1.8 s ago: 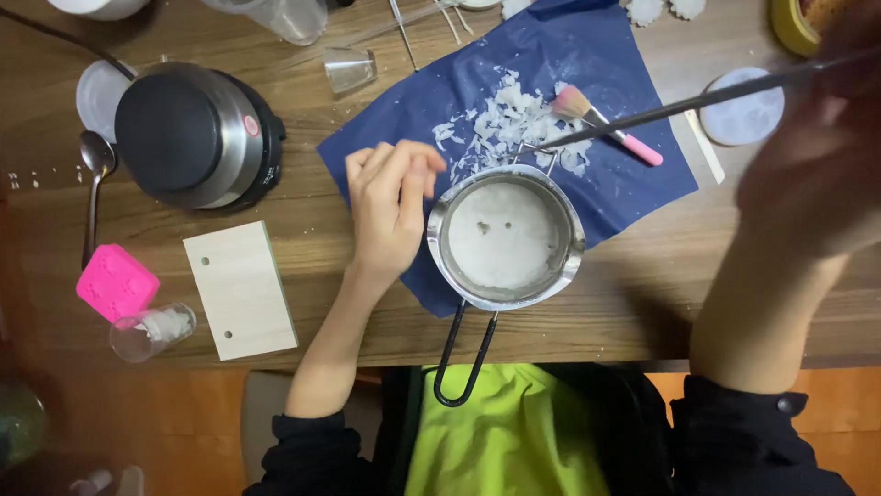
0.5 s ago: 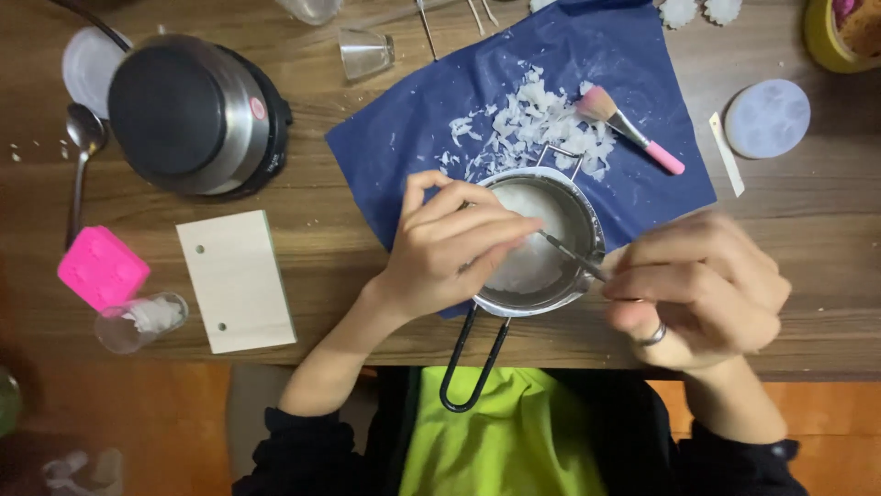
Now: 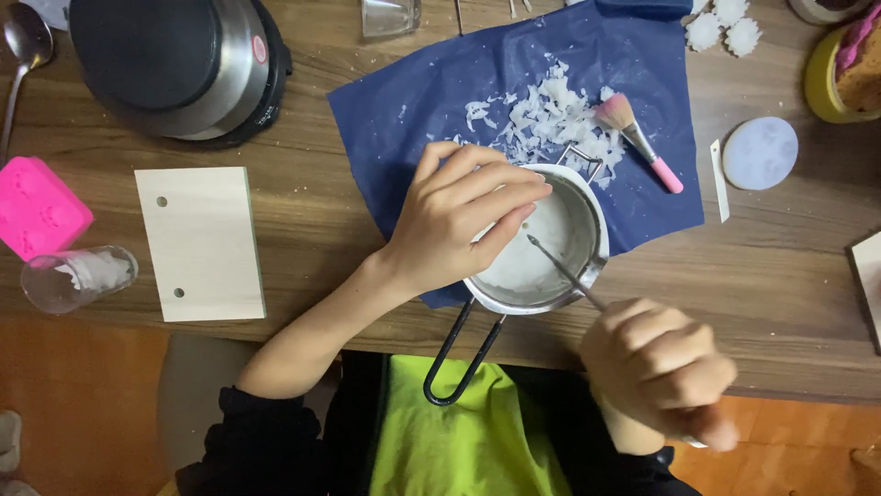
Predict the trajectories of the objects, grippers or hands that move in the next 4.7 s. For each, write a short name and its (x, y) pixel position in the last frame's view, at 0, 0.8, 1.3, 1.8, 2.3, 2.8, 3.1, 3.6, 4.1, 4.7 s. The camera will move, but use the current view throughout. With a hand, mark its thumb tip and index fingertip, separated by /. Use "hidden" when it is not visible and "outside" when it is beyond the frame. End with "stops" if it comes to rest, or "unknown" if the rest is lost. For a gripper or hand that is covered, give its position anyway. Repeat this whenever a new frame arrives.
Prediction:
thin metal spatula tool: (600, 306) (650, 320) (617, 310) (586, 297) (571, 285) (577, 305) (576, 304) (572, 297) (580, 292) (569, 304)
left hand: (530, 197)/(545, 194) (546, 237)/(554, 240) (480, 132)/(484, 133) (514, 175)/(514, 175) (502, 176)/(524, 161) (499, 176)/(524, 156) (501, 177)/(524, 157) (498, 177)/(525, 155) stops
right hand: (732, 434)/(649, 402) (848, 456)/(747, 424) (778, 453)/(684, 413) (686, 403)/(632, 389) (658, 381)/(606, 378) (676, 424)/(619, 407) (667, 413)/(617, 392) (649, 395)/(609, 383) (684, 425)/(626, 391) (654, 413)/(607, 397)

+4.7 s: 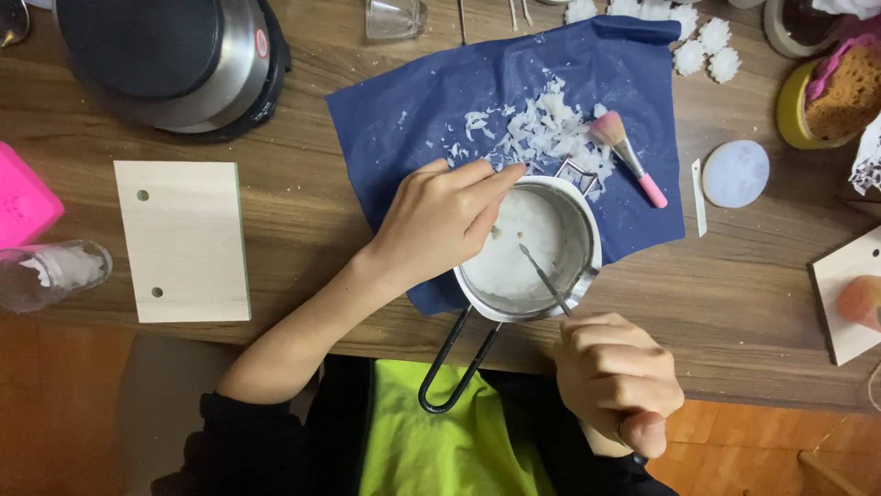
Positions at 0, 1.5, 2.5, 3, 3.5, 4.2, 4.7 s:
thin metal spatula tool: (569, 313) (549, 313) (576, 318) (562, 304) (570, 323) (529, 316) (530, 303)
left hand: (493, 189)/(521, 169) (490, 191)/(518, 173) (480, 197)/(513, 165) (483, 201)/(513, 166) (481, 198)/(512, 168) (475, 199)/(511, 169) (486, 196)/(517, 172)
right hand: (655, 419)/(602, 404) (597, 433)/(549, 392) (678, 438)/(607, 402) (646, 405)/(587, 384) (685, 465)/(605, 415) (566, 466)/(520, 403) (548, 420)/(527, 383)

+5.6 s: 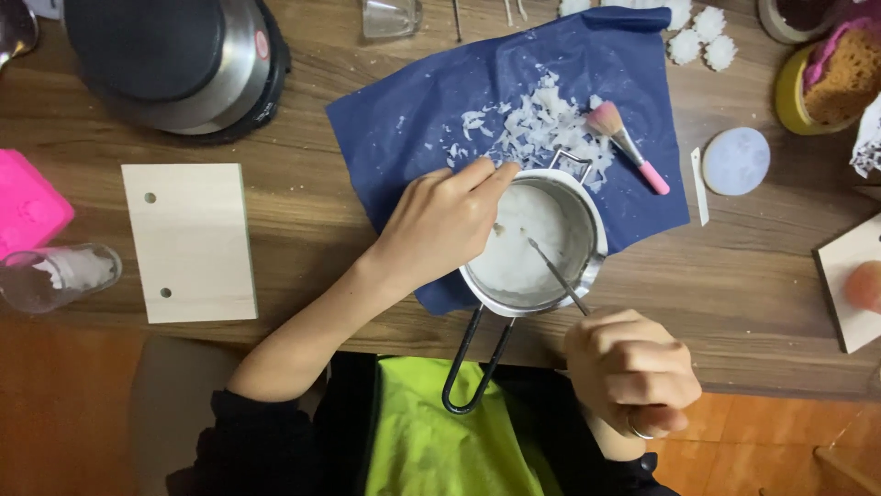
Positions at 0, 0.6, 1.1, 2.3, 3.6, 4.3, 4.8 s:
thin metal spatula tool: (582, 309) (591, 297) (576, 294) (527, 300) (564, 320) (550, 301) (582, 281)
left hand: (482, 200)/(511, 163) (483, 200)/(512, 163) (481, 199)/(512, 163) (486, 202)/(513, 163) (475, 202)/(510, 165) (494, 181)/(528, 162) (529, 209)/(543, 198)
right hand: (685, 424)/(614, 402) (720, 395)/(638, 384) (685, 400)/(615, 381) (538, 424)/(526, 380) (592, 411)/(551, 392) (598, 356)/(568, 358) (616, 339)/(583, 334)

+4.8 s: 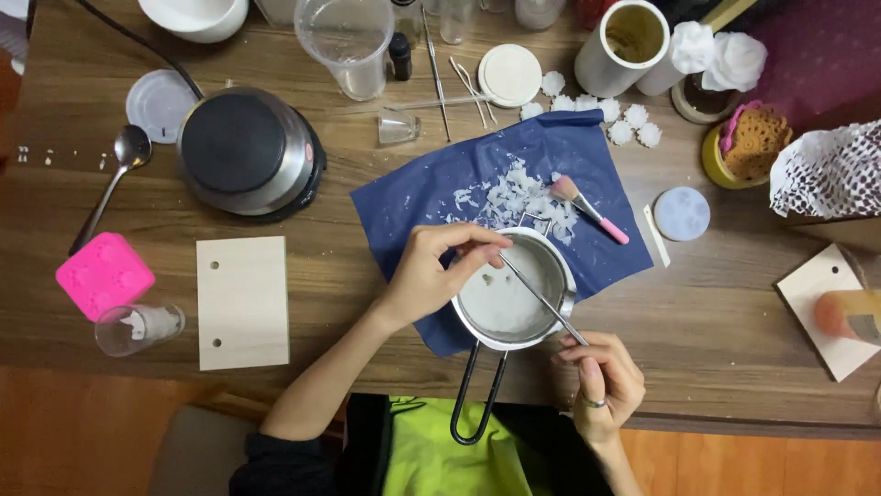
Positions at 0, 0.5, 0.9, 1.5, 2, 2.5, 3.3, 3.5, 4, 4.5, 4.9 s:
thin metal spatula tool: (551, 309) (615, 348) (570, 361) (527, 342) (529, 335) (529, 342) (523, 339) (522, 339) (534, 347) (569, 341) (561, 344)
left hand: (499, 252)/(509, 243) (452, 216)/(465, 209) (513, 282)/(517, 280) (532, 323)/(521, 321) (545, 344)/(524, 316) (543, 349)/(522, 320) (535, 336)/(510, 326) (531, 334)/(509, 323) (538, 346)/(525, 320) (518, 317)/(511, 315) (505, 318)/(506, 313)
right hand: (589, 359)/(565, 360) (643, 388)/(621, 379) (594, 414)/(576, 385) (526, 423)/(524, 396) (527, 420)/(528, 399) (527, 421)/(527, 403) (521, 411)/(525, 402) (517, 406)/(519, 397) (550, 416)/(541, 412) (598, 395)/(584, 376) (580, 416)/(571, 398)

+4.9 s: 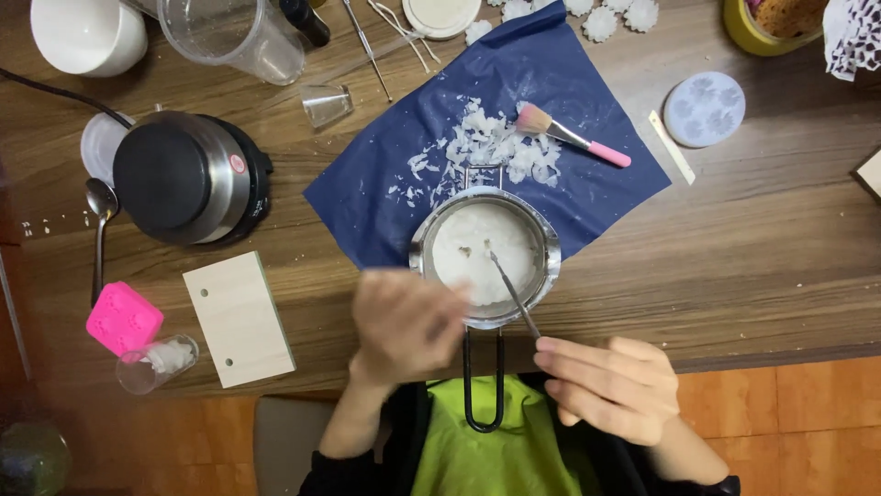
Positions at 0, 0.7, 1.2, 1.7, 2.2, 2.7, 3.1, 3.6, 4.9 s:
steel melting pot with black handle: (485, 256) (485, 256) (485, 256) (475, 248) (469, 231) (469, 231) (469, 231) (469, 231) (466, 239)
thin metal spatula tool: (531, 327) (497, 321) (512, 317) (501, 312) (516, 285) (484, 300) (478, 299) (480, 297) (515, 289)
left hand: (470, 304)/(471, 297) (503, 328)/(508, 311) (440, 284)/(386, 226) (416, 247)/(413, 205) (401, 225)/(356, 179) (474, 298)/(469, 283) (472, 282)/(473, 275) (471, 276)/(475, 271) (448, 190)/(436, 137)
right hand: (556, 412)/(550, 387) (490, 394)/(499, 400) (506, 370)/(500, 342) (511, 376)/(486, 335) (518, 333)/(504, 306) (480, 350)/(483, 333) (468, 332)/(479, 334) (469, 330)/(478, 331) (537, 316)/(525, 295)

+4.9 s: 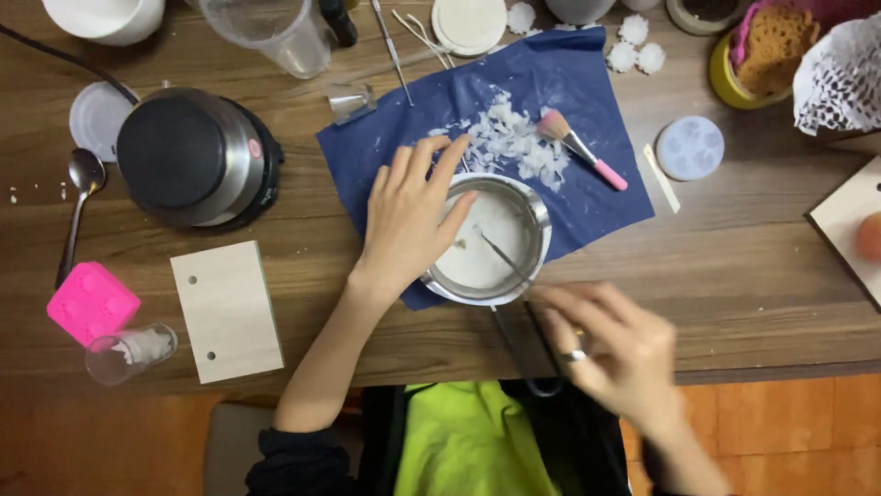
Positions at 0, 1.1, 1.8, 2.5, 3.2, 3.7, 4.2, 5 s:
steel melting pot with black handle: (480, 238) (512, 247) stops
thin metal spatula tool: (533, 285) (545, 285) (575, 297) (582, 261) (563, 263) (572, 225) (530, 287) (561, 270)
left hand: (470, 189)/(465, 138) (449, 232)/(458, 192) (451, 236)/(458, 185) (451, 235)/(459, 189) (452, 236)/(459, 203) stops
right hand: (552, 311)/(542, 291) (521, 271)/(545, 293) (526, 274)/(565, 282) (550, 259)/(545, 257) (532, 263)/(541, 268) (549, 253)/(549, 244) (517, 260)/(520, 261) (542, 259)/(544, 262)

